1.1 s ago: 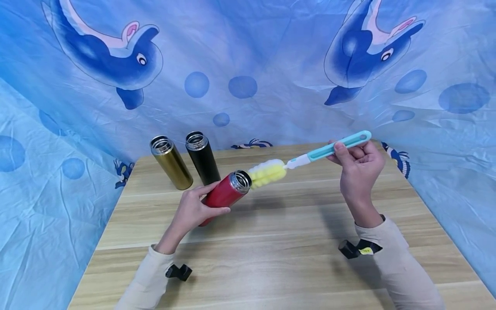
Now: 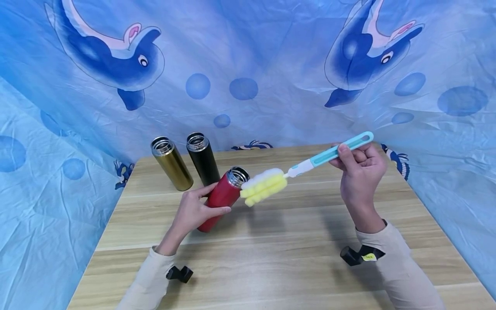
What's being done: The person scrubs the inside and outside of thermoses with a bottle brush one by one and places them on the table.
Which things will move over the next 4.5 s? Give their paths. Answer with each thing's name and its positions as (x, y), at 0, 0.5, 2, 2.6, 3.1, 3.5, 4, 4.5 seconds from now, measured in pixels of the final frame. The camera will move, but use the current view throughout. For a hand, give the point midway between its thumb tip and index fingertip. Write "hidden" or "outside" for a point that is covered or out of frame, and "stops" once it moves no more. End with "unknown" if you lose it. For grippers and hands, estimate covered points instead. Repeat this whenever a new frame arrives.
red thermos: (222, 197) (225, 202) (235, 207) (239, 208) (245, 211) (244, 209) (241, 205) (240, 200)
yellow sponge bottle brush with teal handle: (307, 165) (311, 161) (317, 169) (307, 174) (298, 165) (295, 172) (294, 185) (294, 200)
left hand: (219, 195) (221, 198) (227, 197) (228, 197) (234, 199) (234, 198) (230, 194) (229, 190)
right hand: (342, 144) (346, 144) (356, 152) (345, 161) (336, 155) (331, 161) (329, 172) (328, 183)

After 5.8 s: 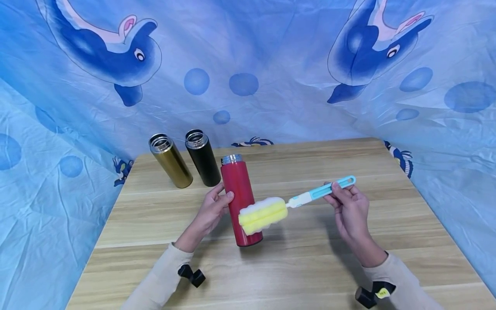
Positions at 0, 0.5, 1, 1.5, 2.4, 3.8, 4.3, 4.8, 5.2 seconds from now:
red thermos: (242, 201) (242, 203) (242, 207) (244, 210) (245, 209) (246, 216) (246, 214) (245, 208) (244, 206)
yellow sponge bottle brush with teal handle: (298, 201) (299, 195) (300, 191) (301, 182) (297, 176) (298, 170) (297, 172) (297, 181) (299, 187)
left hand: (229, 188) (231, 191) (234, 199) (237, 199) (240, 198) (237, 207) (236, 205) (235, 199) (234, 198)
right hand: (333, 183) (333, 179) (335, 177) (338, 170) (335, 165) (337, 160) (334, 162) (334, 169) (334, 175)

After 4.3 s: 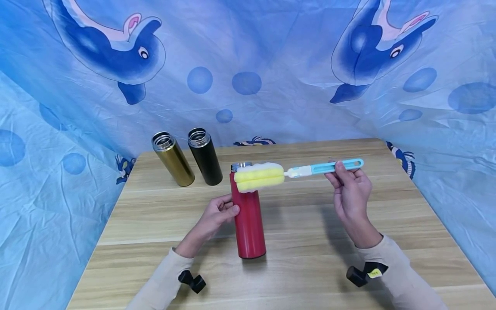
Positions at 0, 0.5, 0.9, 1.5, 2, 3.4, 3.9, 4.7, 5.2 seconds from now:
red thermos: (248, 213) (247, 207) (246, 205) (243, 199) (243, 197) (246, 202) (247, 207) stops
yellow sponge bottle brush with teal handle: (299, 171) (300, 180) (301, 186) (299, 196) (298, 210) (300, 196) (303, 188) (299, 177) (297, 169)
left hand: (238, 204) (238, 198) (236, 197) (233, 190) (234, 188) (236, 193) (239, 200) (241, 200) (243, 198)
right hand: (336, 162) (337, 169) (337, 175) (335, 182) (332, 191) (335, 178) (338, 173) (335, 163) (336, 158)

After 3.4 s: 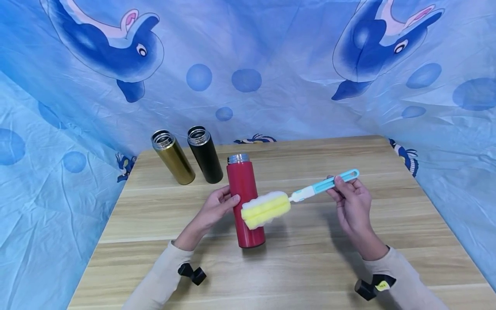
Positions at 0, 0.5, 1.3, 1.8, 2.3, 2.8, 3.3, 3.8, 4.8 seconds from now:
yellow sponge bottle brush with teal handle: (301, 195) (303, 187) (300, 176) (298, 168) (297, 166) (298, 166) (298, 166) (299, 174) (299, 190)
right hand: (336, 177) (339, 172) (337, 161) (337, 157) (335, 156) (337, 157) (338, 158) (337, 163) (335, 176)

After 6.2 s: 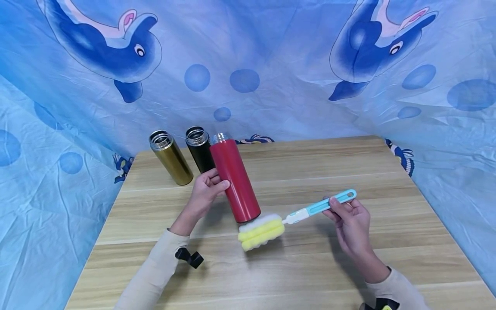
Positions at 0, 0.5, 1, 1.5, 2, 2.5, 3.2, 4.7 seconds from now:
red thermos: (235, 180) (234, 180) (235, 182) (233, 182) (229, 182) (212, 186) (167, 190) (135, 164)
yellow sponge bottle brush with teal handle: (298, 216) (297, 212) (296, 215) (292, 215) (297, 212) (307, 205) (318, 190) (331, 182)
left hand: (223, 176) (222, 175) (223, 177) (222, 177) (217, 178) (199, 184) (156, 190) (126, 166)
right hand: (331, 199) (329, 199) (328, 198) (325, 199) (331, 197) (342, 192) (353, 179) (366, 174)

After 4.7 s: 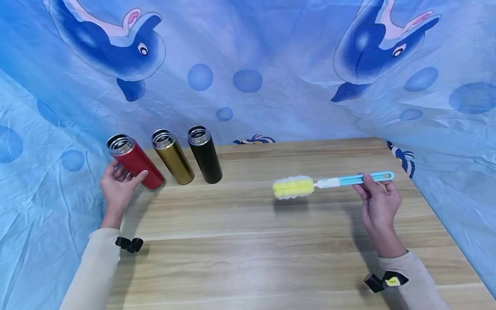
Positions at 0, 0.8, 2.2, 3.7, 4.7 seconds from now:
gold thermos: (174, 158) (174, 158) (174, 158) (172, 162) (192, 188)
left hand: (128, 165) (129, 164) (160, 168) (167, 163) (186, 191)

